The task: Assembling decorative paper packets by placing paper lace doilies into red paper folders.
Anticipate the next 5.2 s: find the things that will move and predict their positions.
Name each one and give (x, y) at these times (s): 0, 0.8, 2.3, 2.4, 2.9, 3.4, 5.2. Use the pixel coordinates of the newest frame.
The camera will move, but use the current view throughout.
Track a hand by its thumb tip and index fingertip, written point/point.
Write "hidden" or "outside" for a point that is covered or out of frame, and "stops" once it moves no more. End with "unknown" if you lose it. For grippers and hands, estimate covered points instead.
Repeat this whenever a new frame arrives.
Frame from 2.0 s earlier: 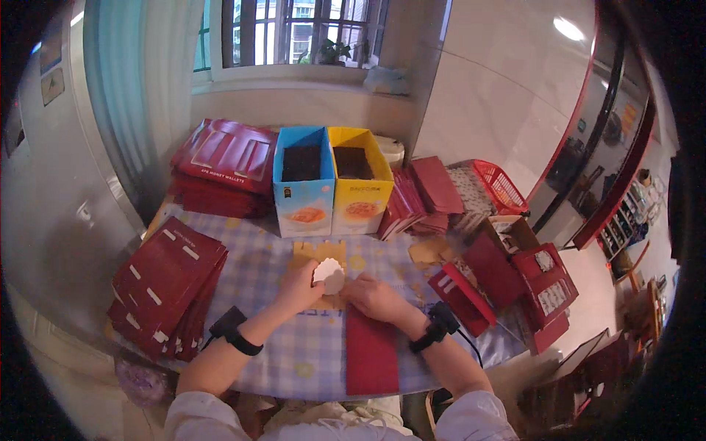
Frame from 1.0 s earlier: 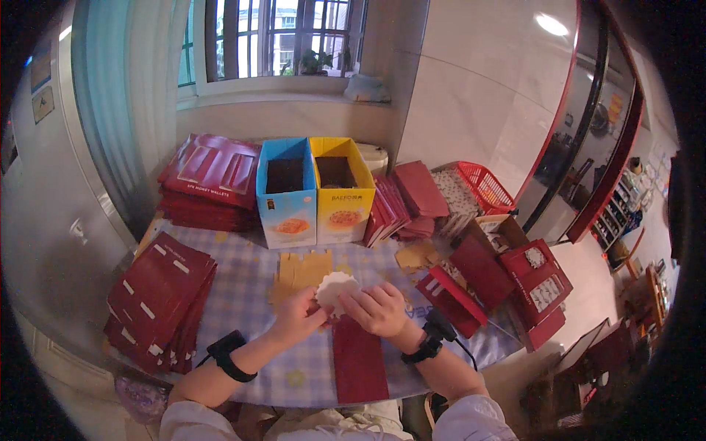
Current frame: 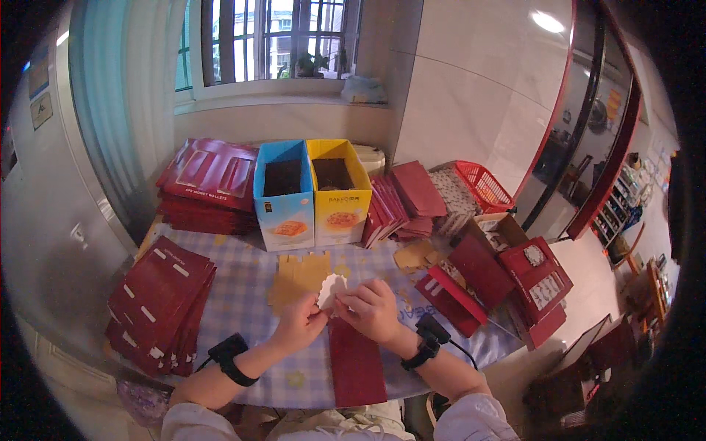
white floral lace doily: (332, 293) (332, 295) (333, 294) (332, 294) (337, 323) (324, 305) (352, 348)
left hand: (327, 313)/(319, 304) (333, 316)/(317, 313) (309, 302)/(312, 300) (306, 302)/(314, 297) (322, 310)/(321, 300) (303, 294)/(305, 289) (334, 351)/(335, 350)
right hand: (341, 305)/(342, 299) (344, 309)/(340, 297) (358, 283)/(355, 293) (352, 290)/(349, 296) (347, 309)/(340, 301) (340, 386)/(333, 367) (357, 395)/(349, 376)

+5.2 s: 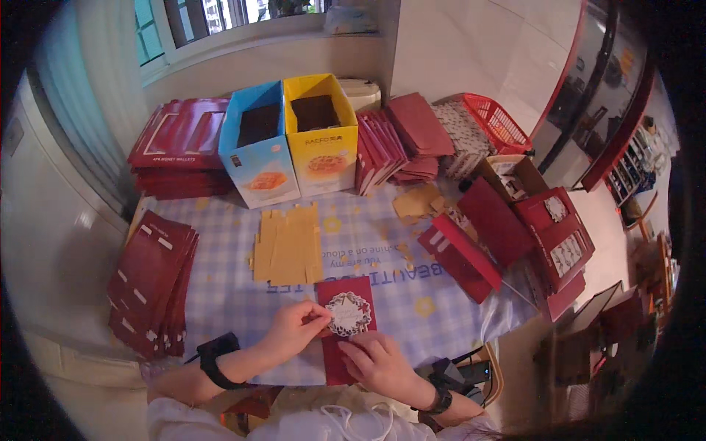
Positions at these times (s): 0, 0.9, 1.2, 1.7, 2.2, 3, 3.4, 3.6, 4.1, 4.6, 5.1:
white floral lace doily: (347, 314) (352, 309) (352, 310) (346, 309) (448, 138) hidden hidden hidden hidden hidden hidden
red paper folder: (347, 333) (346, 332) (345, 332) (351, 331) (457, 168) (359, 131) (361, 139) hidden hidden hidden hidden
left hand: (327, 319)/(329, 317) (334, 334)/(344, 313) (338, 339)/(348, 303) (349, 359)/(340, 306) (367, 210)/(355, 181) (378, 209)/(380, 177) (378, 213)/(371, 178) (356, 241)/(352, 211) (318, 269)/(316, 232) (378, 294)/(389, 259) (348, 298)/(354, 267)
right hand: (353, 368)/(343, 348) (353, 361)/(347, 327) (354, 359)/(347, 324) (374, 351)/(392, 305) (467, 196)/(479, 141) (364, 134)/(358, 113) (352, 148)/(353, 136) (369, 147)/(368, 138) (534, 237)/(537, 216) (562, 302)/(558, 297) (567, 296)/(567, 287)

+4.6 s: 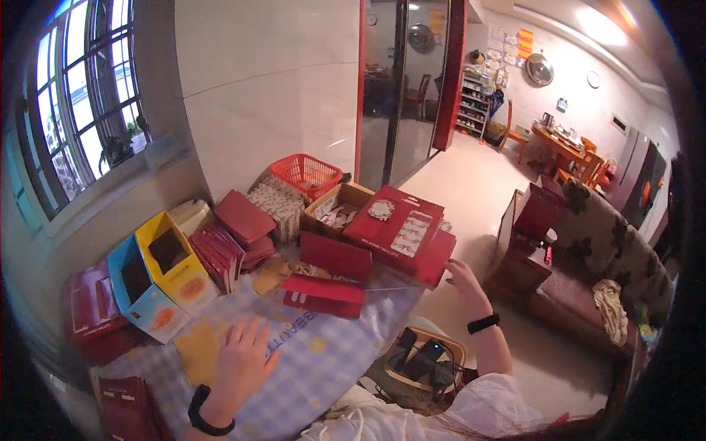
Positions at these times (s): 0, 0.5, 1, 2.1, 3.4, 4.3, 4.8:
red paper folder: (323, 297) (323, 297) (320, 298) (321, 298) (295, 311) (261, 382) (263, 385)
left hand: (275, 356)/(265, 330) (261, 369)/(249, 347) (255, 381)/(243, 365) (244, 362)/(226, 354) (237, 360)/(208, 331) (266, 388)/(236, 337) (261, 389)/(252, 352)
right hand: (446, 263)/(442, 260) (445, 257)/(441, 251) (353, 299)/(347, 282) (226, 332)/(222, 329) (329, 289)/(322, 259) (258, 379)/(254, 312) (256, 369)/(256, 314)

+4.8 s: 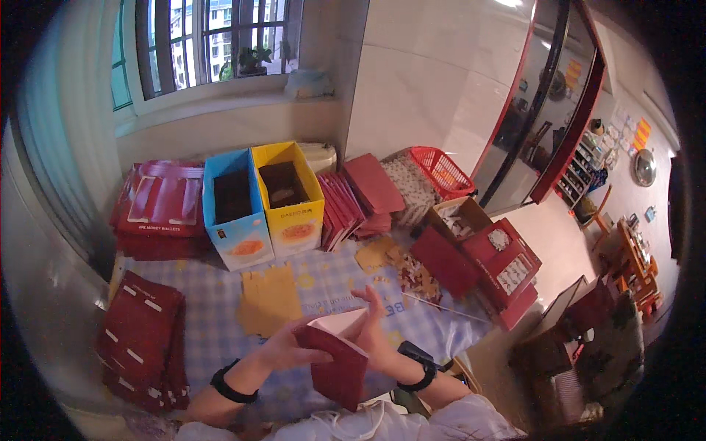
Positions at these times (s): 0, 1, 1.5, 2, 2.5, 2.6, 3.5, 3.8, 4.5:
red paper folder: (334, 359) (348, 338) (342, 339) (335, 342) (342, 339) (342, 340) (352, 351) stops
white floral lace doily: hidden hidden hidden hidden (434, 151) (432, 148) (340, 252) (352, 247) (323, 275)
white floral lace doily: hidden hidden hidden hidden (433, 143) (432, 140) (340, 301) stops
left hand: (328, 362)/(333, 321) (334, 362)/(362, 350) (323, 368)/(344, 350) (337, 388)/(351, 371) (340, 387)/(353, 369) (338, 388)/(350, 365) (347, 360)/(352, 337) (344, 334)/(343, 313) (330, 293)/(314, 254)
right hand: (328, 339)/(367, 289) (423, 236)/(434, 206) (440, 174)/(440, 163) (427, 183)/(429, 177) (437, 147)/(446, 139) (440, 142)/(450, 133) (344, 266)/(349, 243) (355, 259)/(361, 239) (337, 291)/(345, 276)

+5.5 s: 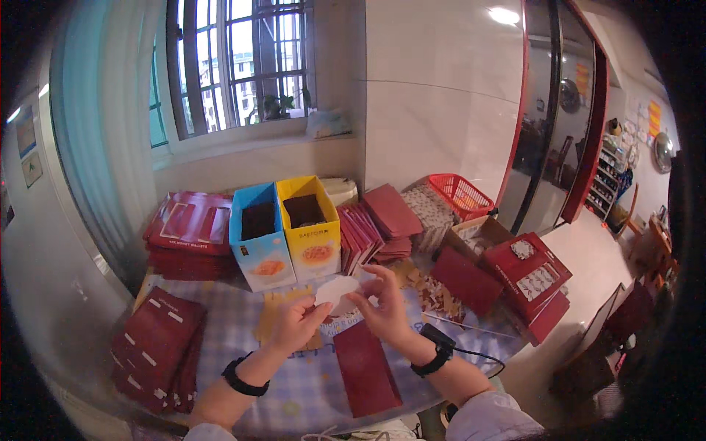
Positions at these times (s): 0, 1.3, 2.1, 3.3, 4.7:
left hand: (328, 307)/(330, 299) (334, 315)/(335, 295) (336, 314)/(337, 296) (338, 313)/(330, 322) (309, 286)/(313, 285)
right hand: (349, 298)/(365, 267) (351, 299)/(349, 297) (346, 303)/(358, 299) (347, 313)/(347, 303) (355, 289)/(359, 287)

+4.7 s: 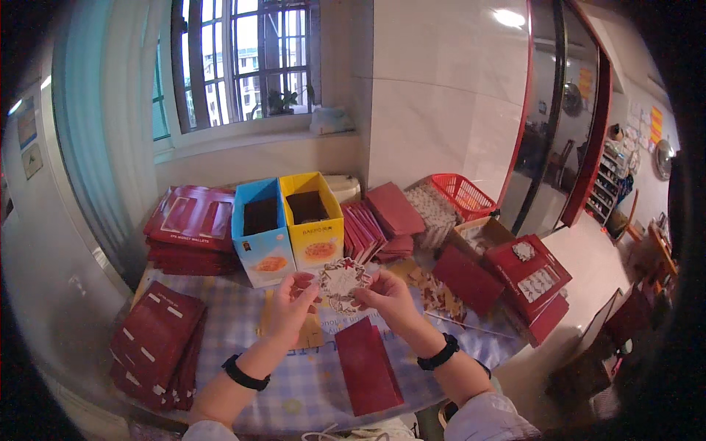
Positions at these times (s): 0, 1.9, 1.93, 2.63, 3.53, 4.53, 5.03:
white floral lace doily: (344, 284) (362, 355) stops
left hand: (311, 284)/(315, 283) (344, 353)/(343, 343) (346, 353)/(344, 343) (361, 376)/(355, 334) (359, 377)/(351, 332) (361, 377)/(355, 330) (362, 377)/(357, 329)
right hand: (358, 287)/(362, 285) (377, 375)/(360, 332) (377, 375)/(361, 332) (380, 377)/(364, 329) (388, 377)/(363, 334) (389, 376)/(364, 342) (388, 377)/(365, 352)

